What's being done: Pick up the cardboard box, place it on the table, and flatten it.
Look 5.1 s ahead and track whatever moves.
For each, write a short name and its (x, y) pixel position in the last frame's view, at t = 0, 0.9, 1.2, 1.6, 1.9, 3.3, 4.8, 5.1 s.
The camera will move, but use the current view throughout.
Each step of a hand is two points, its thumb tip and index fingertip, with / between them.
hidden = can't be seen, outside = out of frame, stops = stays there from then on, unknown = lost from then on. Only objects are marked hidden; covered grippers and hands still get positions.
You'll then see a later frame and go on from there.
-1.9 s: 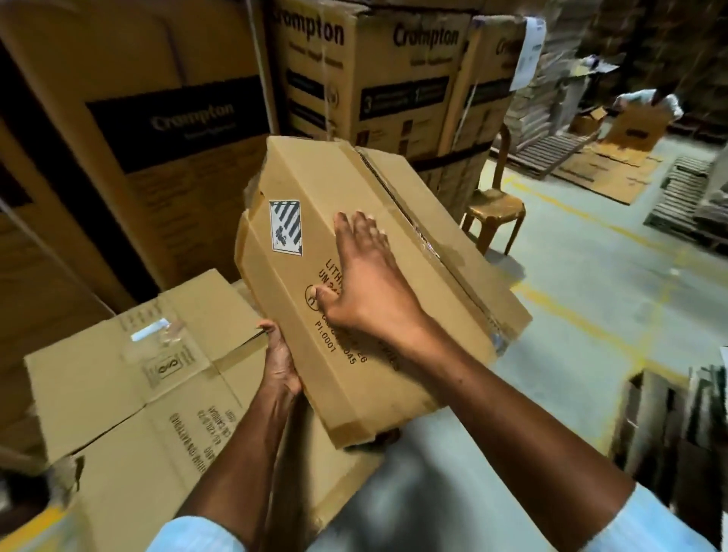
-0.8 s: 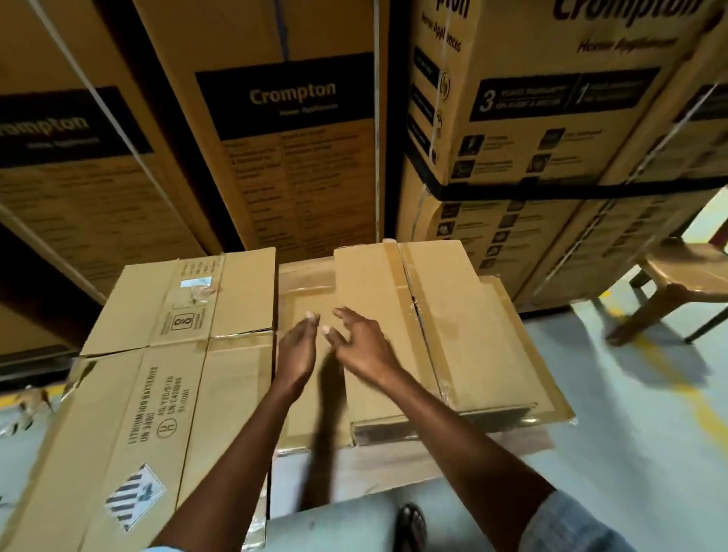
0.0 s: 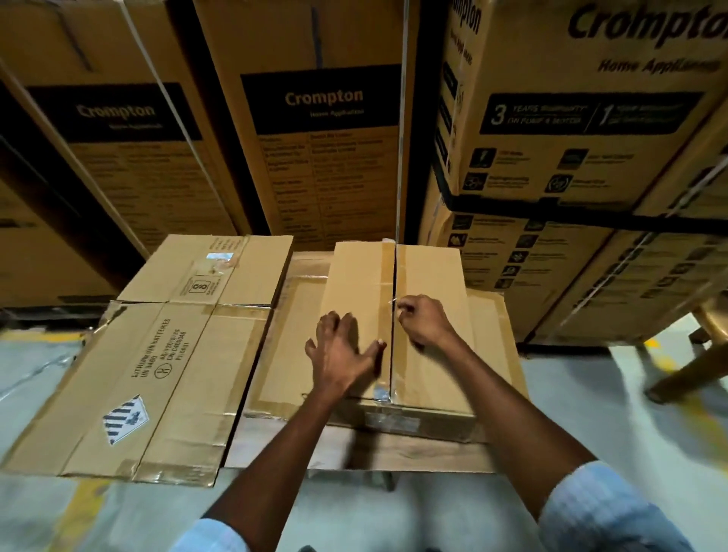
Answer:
brown cardboard box with battery hazard label: (392, 336) (396, 338) (389, 342) (391, 340) (391, 341) (389, 336) (376, 367) (367, 364)
left hand: (381, 338)/(348, 313) (397, 288)/(371, 266) (402, 294)/(371, 271) (403, 285)/(368, 273) (401, 288)/(368, 276) (399, 314)/(394, 302) (385, 376)/(388, 348) (385, 384)/(387, 345)
right hand: (404, 315)/(391, 310) (402, 263)/(392, 266) (408, 287)/(399, 279) (396, 301)/(396, 293) (390, 312)/(389, 309) (383, 348)/(388, 348) (336, 449)/(353, 412) (340, 421)/(340, 389)

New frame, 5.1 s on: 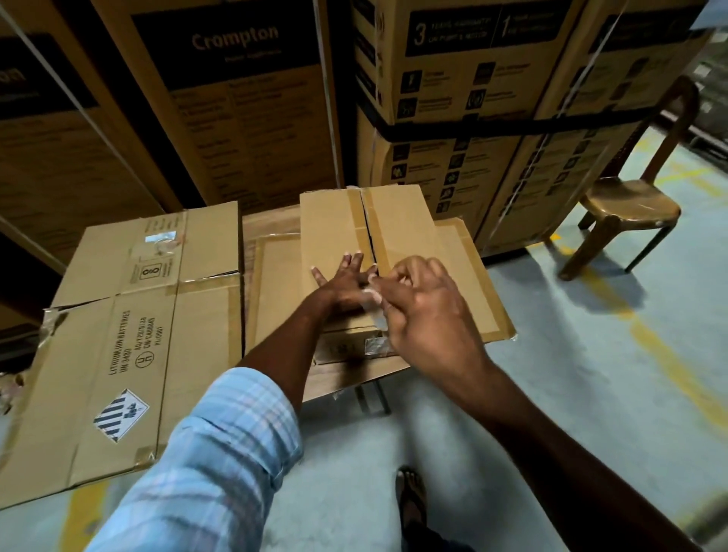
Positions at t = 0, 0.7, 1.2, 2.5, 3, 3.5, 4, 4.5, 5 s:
brown cardboard box with battery hazard label: (373, 271) (377, 266) (393, 266) (290, 265) (321, 250) (315, 221) (310, 212) (281, 213) (283, 297)
left hand: (385, 294)/(374, 265) (375, 277)/(351, 251) (386, 244)/(331, 237) (307, 355)/(299, 362) (295, 220)/(189, 212) (253, 249)/(225, 197) (221, 250)/(209, 213) (211, 286)/(219, 291) (156, 392)/(149, 376)
right hand: (383, 298)/(373, 276) (367, 306)/(400, 253) (450, 242)/(445, 239) (351, 121)/(340, 104) (388, 118)/(393, 89) (331, 197)/(397, 143) (418, 191)/(422, 151) (407, 184)/(405, 150) (337, 301)/(333, 301)

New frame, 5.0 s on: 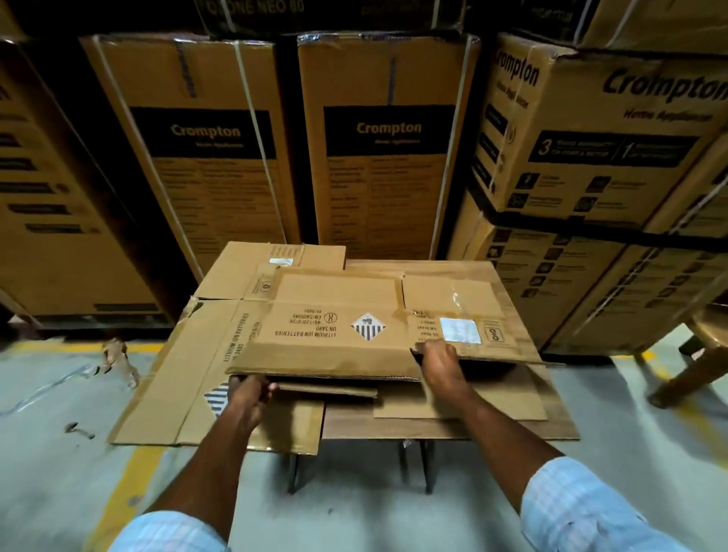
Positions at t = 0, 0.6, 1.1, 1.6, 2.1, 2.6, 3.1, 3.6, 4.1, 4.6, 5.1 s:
brown cardboard box with battery hazard label: (387, 336) (389, 341) (393, 340) (397, 332) (330, 285) (245, 323) (254, 328) (255, 330) (255, 334) (243, 336) (246, 343)
left hand: (265, 386)/(261, 371) (263, 372)/(287, 366) (315, 369)/(318, 373) (317, 364)/(317, 364) (275, 378)/(275, 376) (291, 364)/(302, 374) (300, 340)/(298, 361) (311, 362)/(292, 355) (204, 354)/(159, 342) (154, 333)/(136, 333) (236, 350)/(213, 340)
right hand: (435, 352)/(429, 351) (418, 423)/(415, 388) (440, 401)/(422, 435) (419, 388)/(418, 391) (379, 325)/(390, 324) (295, 334)/(307, 334) (322, 342)/(331, 329) (334, 355)/(352, 345) (309, 371)/(324, 373) (322, 358)/(334, 354) (329, 378)/(337, 377)

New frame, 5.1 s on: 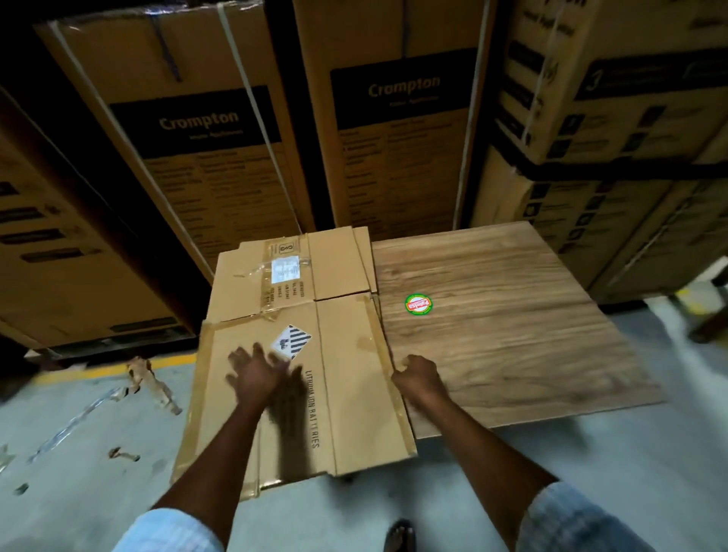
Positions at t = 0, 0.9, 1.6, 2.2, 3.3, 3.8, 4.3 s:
left hand: (286, 362)/(257, 354) outside unknown

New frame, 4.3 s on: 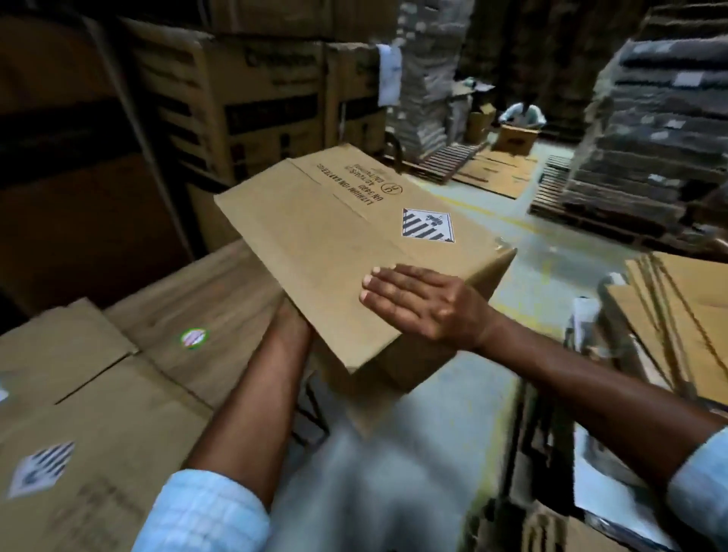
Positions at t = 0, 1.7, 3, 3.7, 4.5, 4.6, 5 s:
brown cardboard box with battery hazard label: (364, 273) (251, 279) (276, 237) (266, 274) (262, 272) (262, 272) (267, 276)
left hand: (283, 266)/(310, 265) (213, 246)/(160, 268) (249, 249)/(226, 259) (249, 279)/(216, 287) (266, 274)/(210, 286) (265, 273)/(210, 285) (252, 277)/(208, 286)
right hand: (393, 304)/(369, 292) (248, 399)/(244, 398) (293, 228)/(310, 226) (265, 272)/(259, 277) (240, 260)/(235, 266) (243, 257)/(236, 262) (249, 268)/(247, 283)

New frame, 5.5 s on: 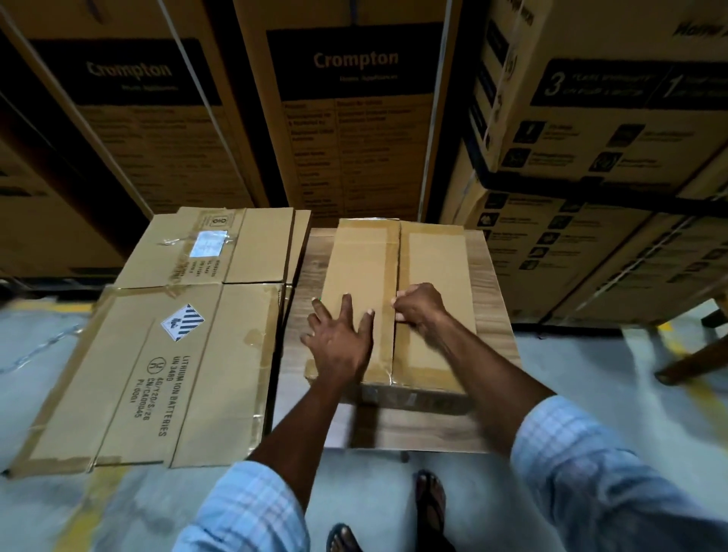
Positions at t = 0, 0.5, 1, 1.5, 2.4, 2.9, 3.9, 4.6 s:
left hand: (369, 312)/(345, 295) (385, 334)/(366, 309) (387, 402)/(365, 324) (385, 401)/(364, 325) (391, 392)/(352, 316) (383, 387)/(352, 317) (384, 324)/(354, 309) (395, 322)/(336, 279)
right hand: (389, 302)/(394, 301) (399, 312)/(403, 314) (398, 339)/(394, 346) (404, 359)/(400, 346) (390, 357)/(393, 368) (387, 384)/(383, 374) (386, 330)/(395, 317) (396, 305)/(415, 280)

